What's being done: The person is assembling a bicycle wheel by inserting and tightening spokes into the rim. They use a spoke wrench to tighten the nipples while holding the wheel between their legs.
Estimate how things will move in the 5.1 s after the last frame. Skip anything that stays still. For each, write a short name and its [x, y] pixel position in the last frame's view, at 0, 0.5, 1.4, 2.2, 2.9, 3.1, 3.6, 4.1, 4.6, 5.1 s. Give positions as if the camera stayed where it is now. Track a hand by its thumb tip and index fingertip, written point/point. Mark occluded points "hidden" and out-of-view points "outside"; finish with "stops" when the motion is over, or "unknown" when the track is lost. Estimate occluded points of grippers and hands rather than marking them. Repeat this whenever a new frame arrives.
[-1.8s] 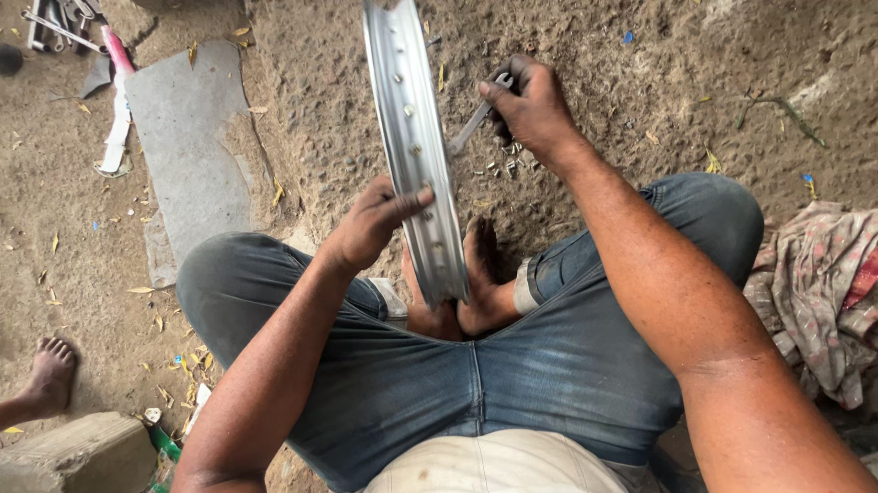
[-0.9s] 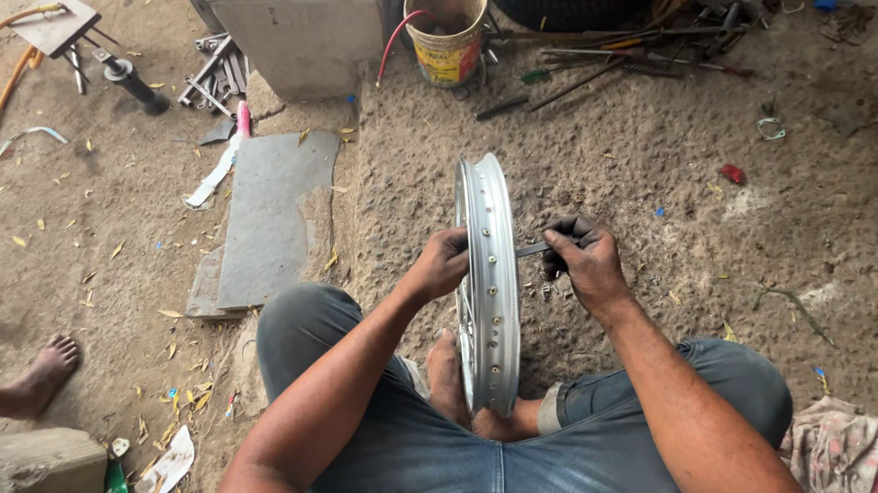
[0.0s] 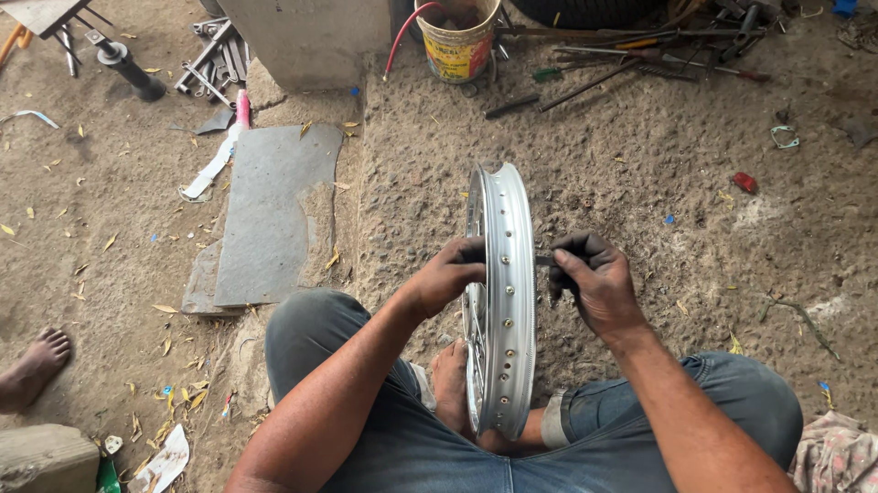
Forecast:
small steel spoke wrench: [549, 260] [547, 270] hidden hidden hidden [645, 257] [642, 221] [679, 239] [647, 237] [615, 256]
left hand: [494, 272]/[508, 261] [507, 253]/[498, 284] [503, 264]/[465, 273] [502, 294]/[526, 267] [486, 296]/[497, 290] [480, 290]/[491, 287] [501, 278]/[506, 274] [505, 286]/[507, 278] stops
right hand: [557, 256]/[555, 253] [560, 261]/[553, 255] [511, 258]/[498, 273] [617, 300]/[574, 254] [550, 263]/[558, 271] [643, 252]/[619, 261] [619, 239]/[603, 257] [644, 227]/[632, 226] [618, 237]/[605, 237] [593, 249]/[588, 247]

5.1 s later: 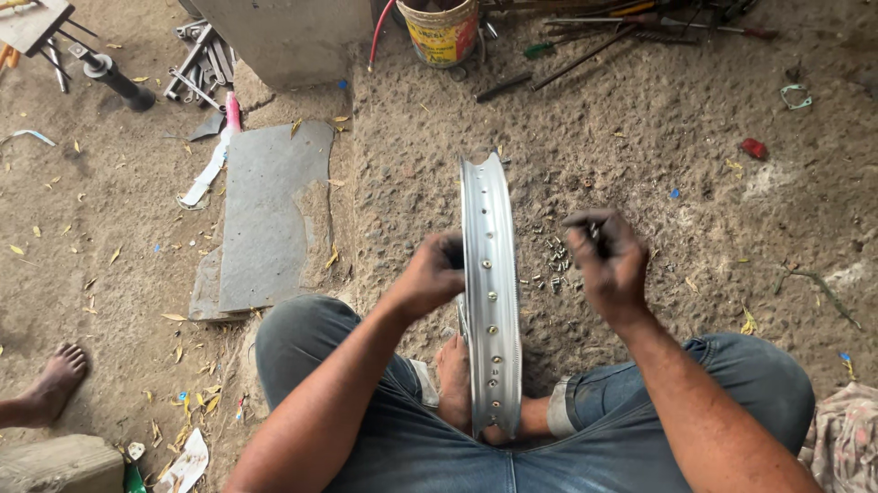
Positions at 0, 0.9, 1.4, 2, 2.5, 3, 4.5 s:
small steel spoke wrench: [595, 236] [527, 262] [525, 263] [530, 264] [531, 259] [528, 262] [534, 255]
right hand: [573, 230]/[568, 228] [504, 276]/[501, 259] [502, 279]/[499, 259] [507, 273]/[502, 253] stops

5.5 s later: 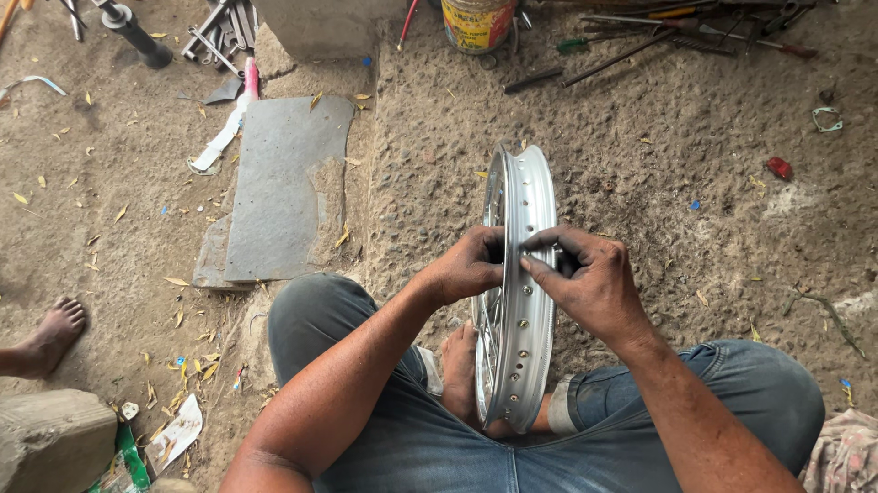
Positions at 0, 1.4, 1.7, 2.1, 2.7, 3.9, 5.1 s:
silver spoked wheel rim: [517, 290] [508, 292] [510, 291] [512, 288] [515, 284] [517, 278] [530, 270]
small steel spoke wrench: [560, 253] [589, 236] [583, 248] [586, 250] [599, 256] [579, 276] [599, 257]
left hand: [528, 271]/[533, 258] [509, 288]/[522, 283] [516, 287]/[531, 279] [530, 278]/[535, 264] [539, 275]/[545, 257] [549, 269]/[561, 246] [563, 254]/[571, 225]
right hand: [528, 268]/[530, 246] [570, 244]/[583, 235] [562, 253]/[573, 243] [570, 255]/[574, 240] [571, 256]/[576, 246] [553, 272]/[555, 250] [573, 255]/[575, 239]

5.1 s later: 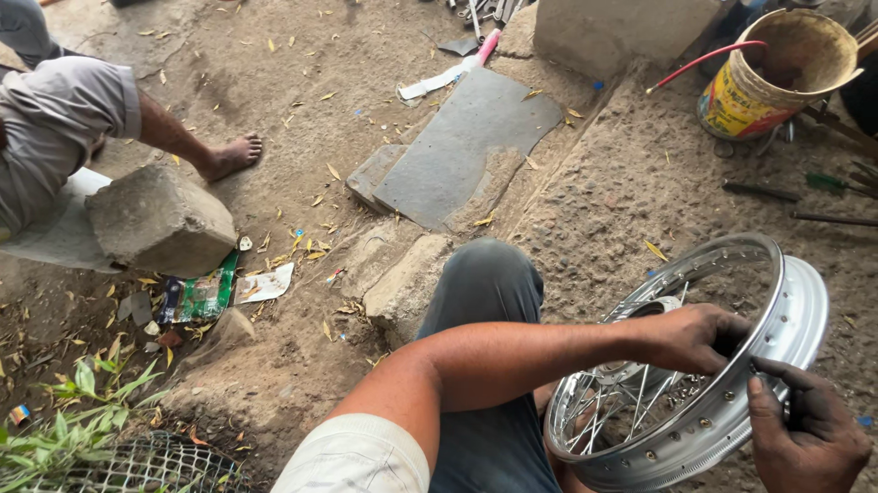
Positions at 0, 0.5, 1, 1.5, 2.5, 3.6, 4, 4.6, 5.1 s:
silver spoked wheel rim: [689, 363] [693, 362] [691, 362] [694, 363] [694, 364] [676, 360] [677, 364] [692, 366] [708, 373]
small steel spoke wrench: [789, 404] [791, 407] [795, 404] [818, 399] [819, 396] [778, 379] [778, 388] [781, 386] [796, 391]
left hand: [738, 373]/[764, 353] [738, 372]/[760, 360] [743, 377]/[769, 362] [746, 377]/[766, 362] [748, 376]/[762, 374] [715, 367]/[728, 358] [712, 369]/[725, 358] [718, 373]/[729, 366] [713, 367]/[719, 362]
right hand: [758, 383]/[771, 370] [761, 383]/[774, 371] [764, 379]/[776, 371] [770, 375]/[782, 376] [763, 374]/[775, 362] [736, 365]/[747, 352] [731, 375]/[749, 360] [738, 374]/[747, 351] [757, 369]/[762, 350]

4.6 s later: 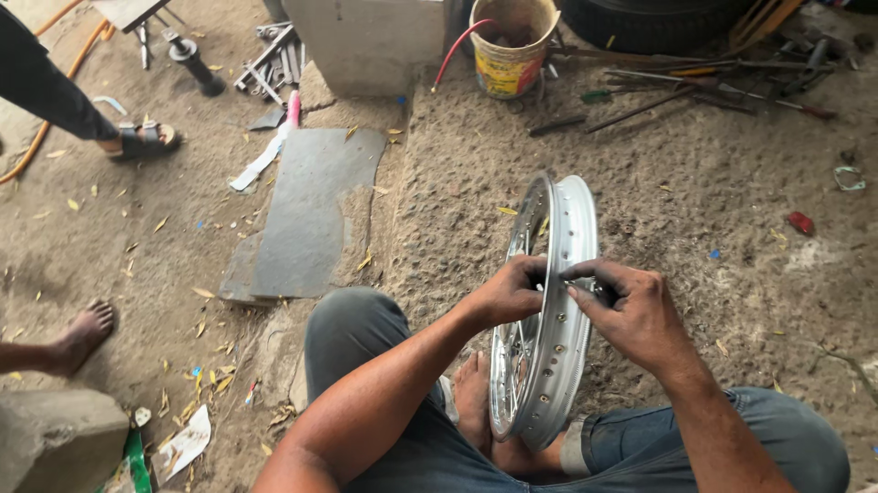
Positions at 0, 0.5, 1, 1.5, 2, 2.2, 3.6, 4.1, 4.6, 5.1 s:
silver spoked wheel rim: [543, 310] [553, 310] [559, 292] [570, 270] [552, 279] [537, 274] [526, 333] [531, 332] stops
small steel spoke wrench: [601, 289] [605, 290] [667, 263] [650, 256] hidden hidden [621, 352] [617, 352] [608, 349] [602, 342]
left hand: [565, 302]/[572, 290] [560, 299]/[565, 292] [544, 261]/[552, 248] [551, 299]/[571, 287] [543, 272]/[559, 254] [544, 263]/[551, 242] [534, 253]/[527, 244] [538, 258]/[540, 251] [547, 263]/[550, 256] [547, 261]/[546, 253]
right hand: [570, 298]/[568, 276] [573, 290]/[569, 272] [649, 260]/[658, 255] [633, 258]/[644, 255] [533, 407]/[550, 394] [523, 378]/[535, 377] [580, 366]/[579, 351] [586, 358]/[587, 348] [580, 355]/[586, 345] [579, 348]/[585, 342]

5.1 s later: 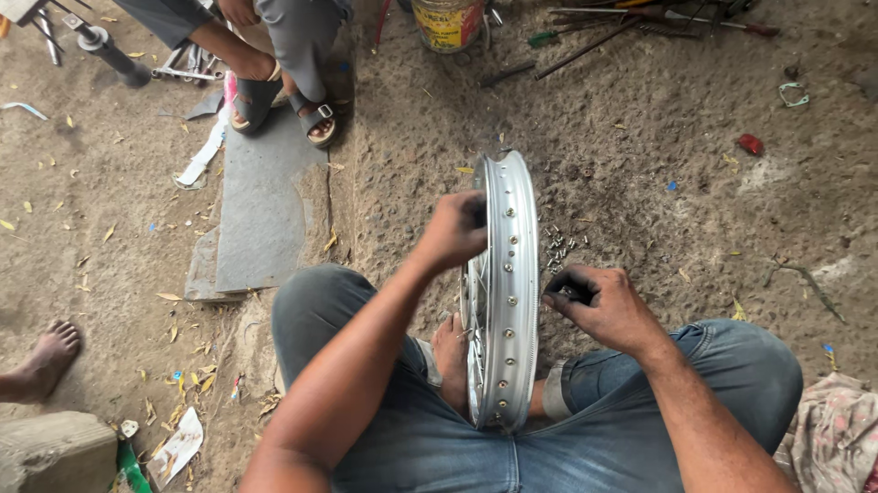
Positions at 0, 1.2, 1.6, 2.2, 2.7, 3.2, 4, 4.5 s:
small steel spoke wrench: [569, 292] [564, 285] [564, 284] [574, 268] [547, 206] [524, 217] stops
left hand: [508, 220]/[507, 213] [509, 219]/[509, 215] [506, 215]/[505, 204] [502, 209]/[500, 197] [494, 234]/[497, 218] [501, 231]/[499, 223] stops
right hand: [547, 302]/[553, 294] [545, 292]/[551, 281] [544, 292]/[551, 283] [551, 276]/[554, 266] [509, 214]/[537, 200] [506, 225]/[509, 202] [507, 222]/[517, 213] [511, 225]/[522, 213]

